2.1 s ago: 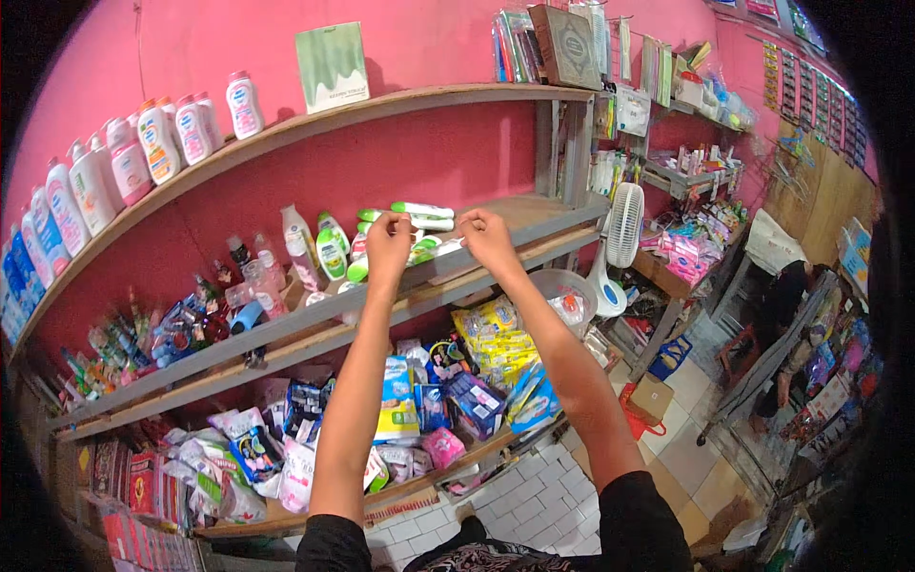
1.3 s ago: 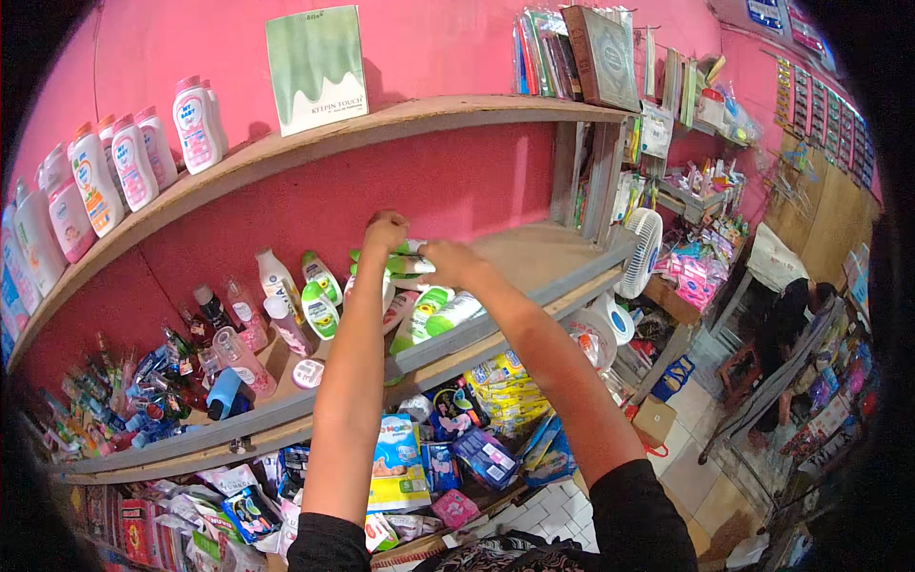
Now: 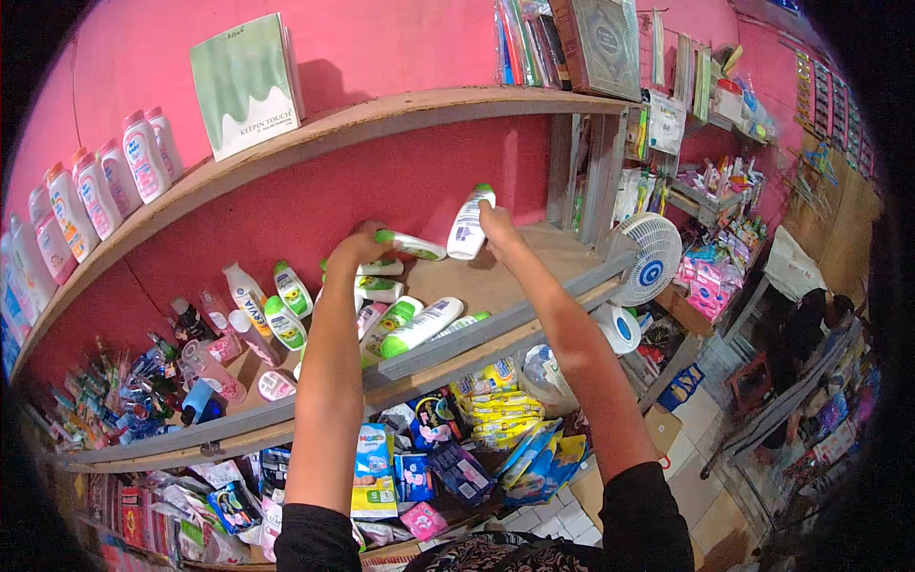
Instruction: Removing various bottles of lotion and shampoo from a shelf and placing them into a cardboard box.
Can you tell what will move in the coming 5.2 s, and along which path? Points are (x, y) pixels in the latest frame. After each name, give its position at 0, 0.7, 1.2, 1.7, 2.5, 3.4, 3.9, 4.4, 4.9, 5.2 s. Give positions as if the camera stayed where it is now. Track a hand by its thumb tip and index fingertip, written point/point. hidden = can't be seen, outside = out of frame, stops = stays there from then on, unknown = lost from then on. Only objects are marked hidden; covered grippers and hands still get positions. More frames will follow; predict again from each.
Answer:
white shampoo bottle with green cap: (469, 223) (440, 236) (359, 272) (213, 438) outside outside outside outside outside hidden
white shampoo bottle with green cap: (412, 245) (392, 263) (310, 337) (197, 541) outside outside outside outside outside outside
left hand: (393, 246)/(385, 229) (386, 202)/(382, 236) (285, 256)/(308, 281) (146, 463)/(177, 478) outside outside outside outside outside outside
right hand: (476, 202)/(468, 210) (447, 209)/(434, 228) (356, 244)/(343, 265) (201, 410)/(190, 436) outside outside outside outside outside outside

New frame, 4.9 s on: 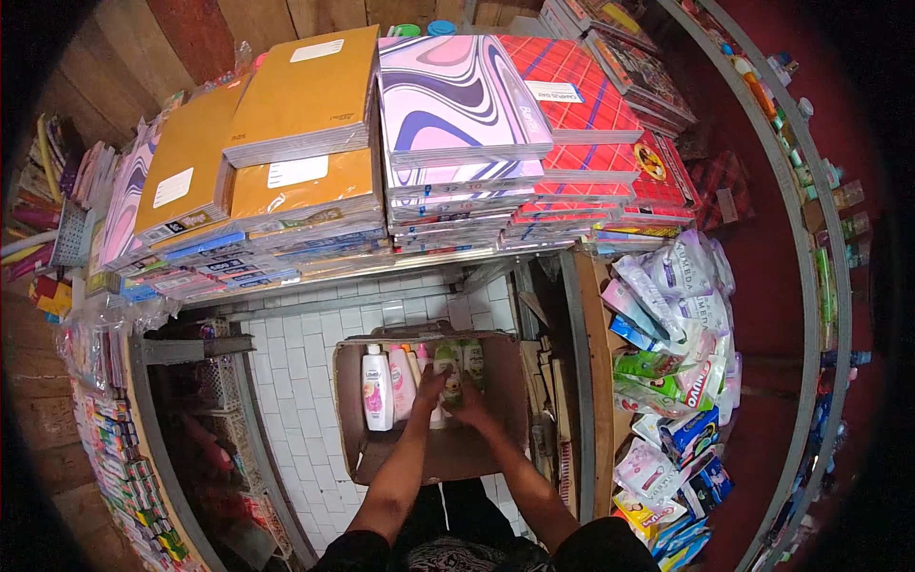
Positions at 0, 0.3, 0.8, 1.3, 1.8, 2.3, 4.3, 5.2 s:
white shampoo bottle with green cap: (448, 378) (469, 351) (478, 359) (467, 354) stops
left hand: (445, 362)/(438, 357) (473, 361)/(461, 351) (465, 388)/(463, 374) (449, 389)/(451, 379) (450, 389)/(446, 385) (514, 406)/(518, 409) unknown
right hand: (443, 397)/(460, 369) (462, 381)/(477, 363) (477, 379)/(486, 366) (464, 381)/(481, 360) (466, 401)/(473, 399) (536, 413)/(533, 408) unknown

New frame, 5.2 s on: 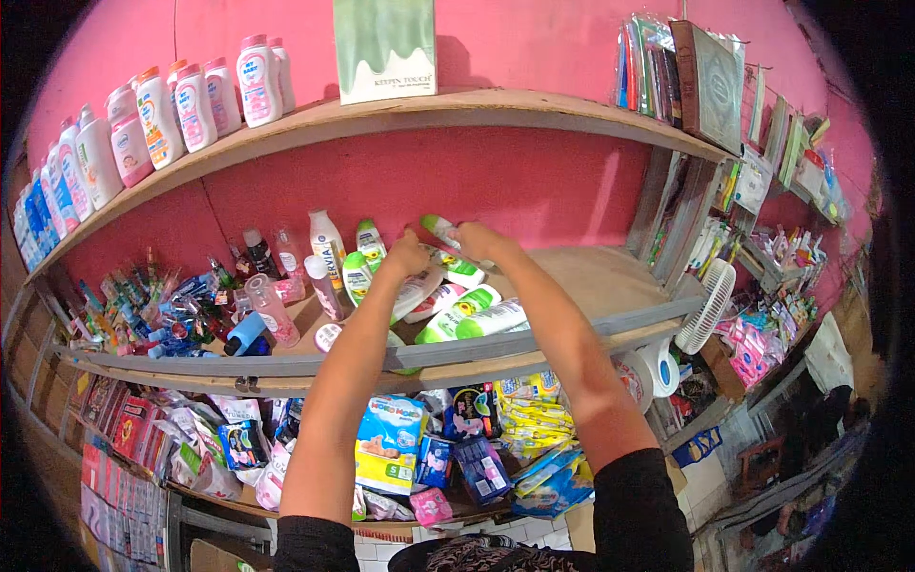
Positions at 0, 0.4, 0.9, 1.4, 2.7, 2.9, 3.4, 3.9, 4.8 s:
white shampoo bottle with green cap: (449, 236) (496, 242) (516, 238) (529, 236) (211, 532) (217, 565) outside outside (217, 567)
white shampoo bottle with green cap: (455, 269) (468, 268) (464, 250) (505, 237) outside outside outside outside outside
left hand: (427, 251)/(414, 233) (447, 253)/(420, 243) (455, 245)/(432, 232) (465, 214)/(451, 208) (206, 546)/(216, 537) outside/(226, 566) outside outside outside
right hand: (451, 243)/(461, 242) (485, 229)/(498, 243) (511, 224)/(515, 242) (529, 208)/(509, 226) (206, 516)/(217, 511) (215, 553)/(227, 542) (224, 570)/outside (228, 564)/(237, 571) (260, 563)/(263, 563)

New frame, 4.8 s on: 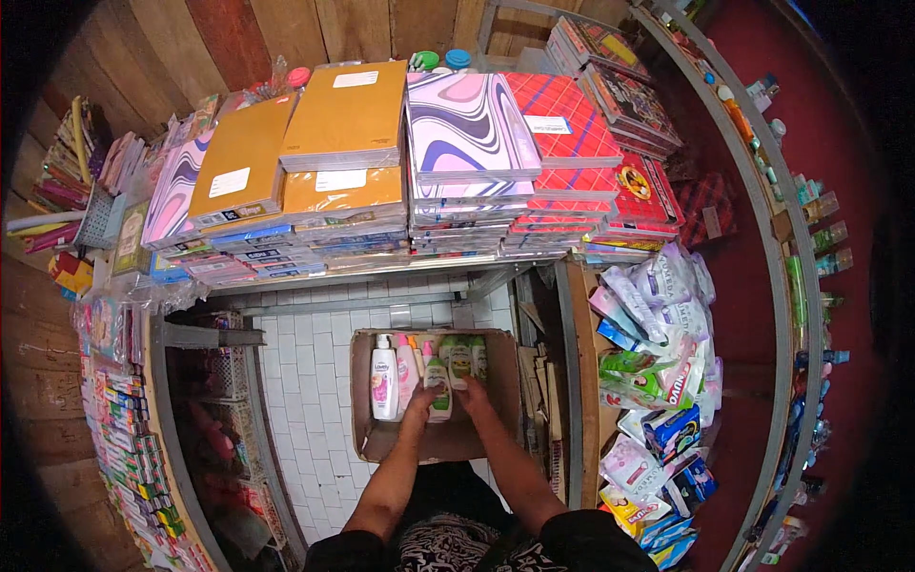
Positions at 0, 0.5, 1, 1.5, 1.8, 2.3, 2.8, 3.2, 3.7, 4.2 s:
white shampoo bottle with green cap: (459, 366) (469, 360) (462, 361) (464, 359) (480, 365) (479, 362) (463, 370) (463, 370) hidden hidden
white shampoo bottle with green cap: (437, 389) (446, 364) (450, 360) (443, 349) (461, 348) (458, 352) (445, 370) (445, 370) hidden hidden
left hand: (443, 381)/(439, 378) (452, 372)/(450, 366) (453, 371)/(450, 366) (459, 370)/(457, 364) (478, 374)/(481, 361) (475, 380)/(474, 374) (445, 384)/(444, 384) (433, 390)/(434, 392) (524, 379)/(528, 380) (677, 511)/(676, 513)
right hand: (463, 369)/(461, 366) (467, 387)/(466, 386) (464, 385)/(453, 384) (465, 384)/(460, 385) (478, 393)/(476, 391) (479, 389)/(472, 389) (454, 394)/(451, 399) (439, 387)/(432, 395) (555, 407)/(546, 398) (677, 533)/(679, 521)

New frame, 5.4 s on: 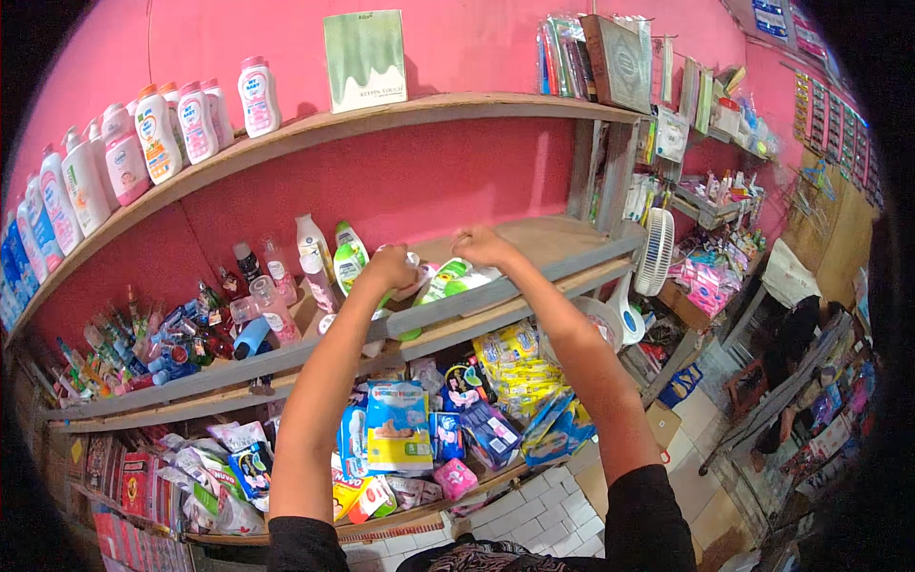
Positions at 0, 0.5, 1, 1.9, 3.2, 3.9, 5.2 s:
white shampoo bottle with green cap: (445, 280) (433, 288) (433, 279) (448, 230) (260, 537) outside outside
white shampoo bottle with green cap: (405, 283) (391, 290) (391, 276) (379, 247) outside outside outside
left hand: (417, 273)/(405, 251) (409, 294)/(407, 266) (407, 277)/(413, 261) (383, 232)/(385, 216) outside outside outside
right hand: (453, 246)/(453, 238) (438, 297)/(441, 271) (445, 284)/(454, 267) (450, 224)/(450, 235) (266, 526)/(269, 536) outside outside

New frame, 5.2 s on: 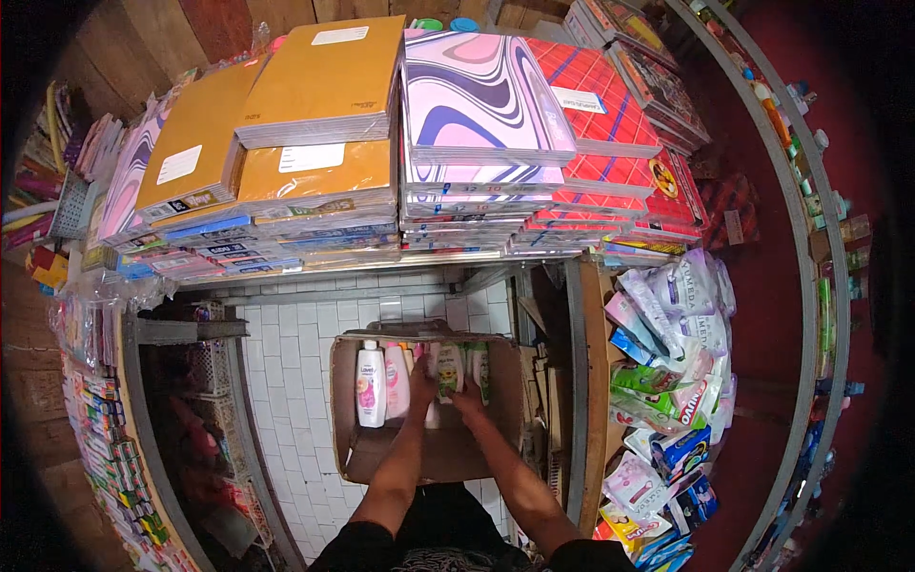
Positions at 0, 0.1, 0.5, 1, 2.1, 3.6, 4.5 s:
white shampoo bottle with green cap: (449, 370) (442, 369) (449, 362) (446, 366) (468, 385) hidden hidden
white shampoo bottle with green cap: (430, 389) (423, 390) (430, 368) (429, 364) (448, 384) hidden hidden
left hand: (438, 372)/(430, 350) (428, 371)/(425, 352) (440, 372)/(434, 358) (437, 375)/(429, 368) (442, 420)/(446, 422) (698, 514)/(695, 509) unknown
right hand: (447, 390)/(454, 375) (441, 388)/(450, 369) (447, 382)/(459, 360) (455, 393)/(462, 370) (466, 427)/(468, 421) (718, 536)/(723, 527) unknown

